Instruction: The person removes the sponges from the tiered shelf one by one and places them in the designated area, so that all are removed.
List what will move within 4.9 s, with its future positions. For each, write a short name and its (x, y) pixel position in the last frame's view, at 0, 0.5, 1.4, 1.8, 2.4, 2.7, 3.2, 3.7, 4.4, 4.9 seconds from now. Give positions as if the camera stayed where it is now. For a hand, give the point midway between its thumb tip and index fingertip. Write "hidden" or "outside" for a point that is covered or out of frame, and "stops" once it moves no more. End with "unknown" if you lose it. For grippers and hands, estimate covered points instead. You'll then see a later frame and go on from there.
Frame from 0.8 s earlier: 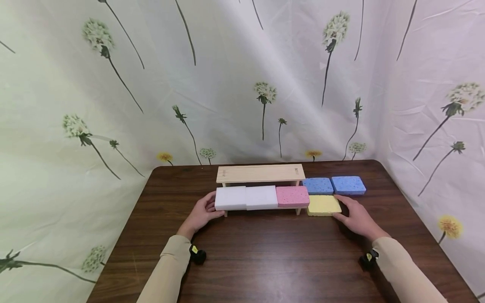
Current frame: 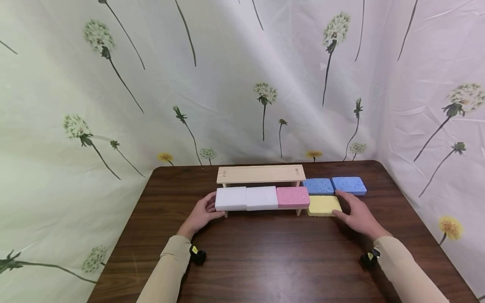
pink sponge: (293, 197) (293, 197) (293, 196) (296, 196) (306, 196) (311, 197) (319, 199) (327, 200) (342, 198) (354, 198)
right hand: (324, 201) (305, 196) (292, 195) (295, 195) (305, 195) (309, 195) (317, 198) (326, 199) (341, 199) (353, 199)

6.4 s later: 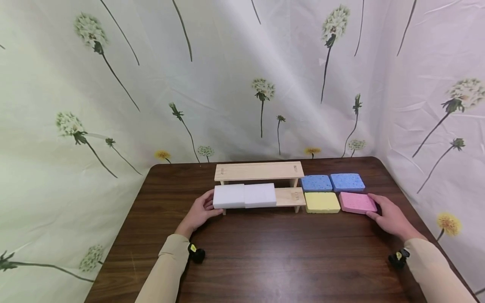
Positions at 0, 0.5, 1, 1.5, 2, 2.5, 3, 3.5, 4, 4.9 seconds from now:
right hand: (357, 204) (355, 203) (354, 202) (353, 201) (353, 201) (351, 197) (335, 194) (315, 193) (299, 195) (273, 196)

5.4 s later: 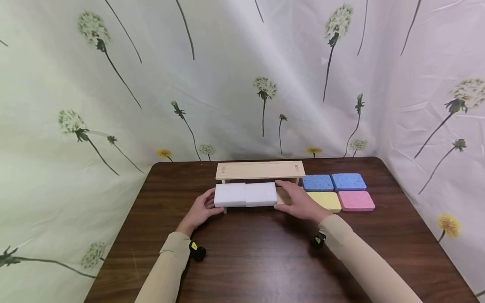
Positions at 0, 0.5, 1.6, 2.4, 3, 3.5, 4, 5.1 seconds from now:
white sponge: (261, 194) (261, 194) (270, 198) (282, 202) (293, 204) (300, 205) (305, 208) (313, 213)
right hand: (265, 193) (262, 192) (270, 198) (282, 201) (293, 204) (300, 206) (305, 209) (313, 214)

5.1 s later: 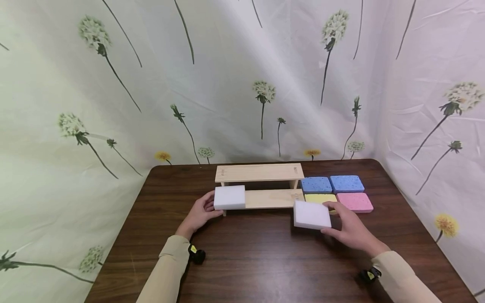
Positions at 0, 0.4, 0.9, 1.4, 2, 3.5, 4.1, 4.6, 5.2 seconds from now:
white sponge: (312, 215) (314, 216) (317, 220) (323, 227) (325, 229) stops
right hand: (312, 216) (315, 217) (319, 222) (323, 227) (324, 228) (327, 225) (328, 224) (327, 221) (318, 214)

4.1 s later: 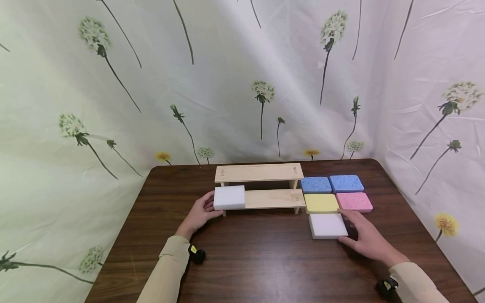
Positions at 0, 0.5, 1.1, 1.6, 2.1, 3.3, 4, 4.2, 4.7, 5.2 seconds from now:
right hand: (328, 223) (327, 221) (318, 214) (305, 209) (290, 205) (252, 202) (242, 201) (239, 200) (234, 197) (230, 196)

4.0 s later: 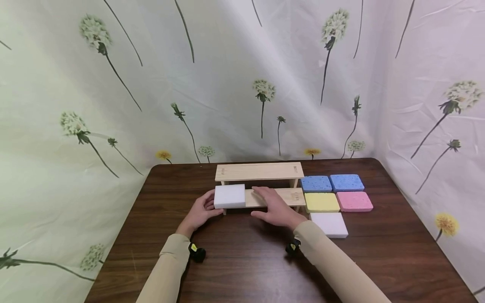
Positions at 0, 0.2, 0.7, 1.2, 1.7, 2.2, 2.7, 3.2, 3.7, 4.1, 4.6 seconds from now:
white sponge: (230, 196) (230, 196) (230, 196) (230, 196) (229, 197) (231, 197) (237, 199) (241, 201) (249, 202) (256, 202) (265, 203)
right hand: (242, 200) (240, 199) (235, 196) (231, 194) (231, 195) (232, 196) (239, 199) (243, 201) (251, 202) (258, 202) (267, 203)

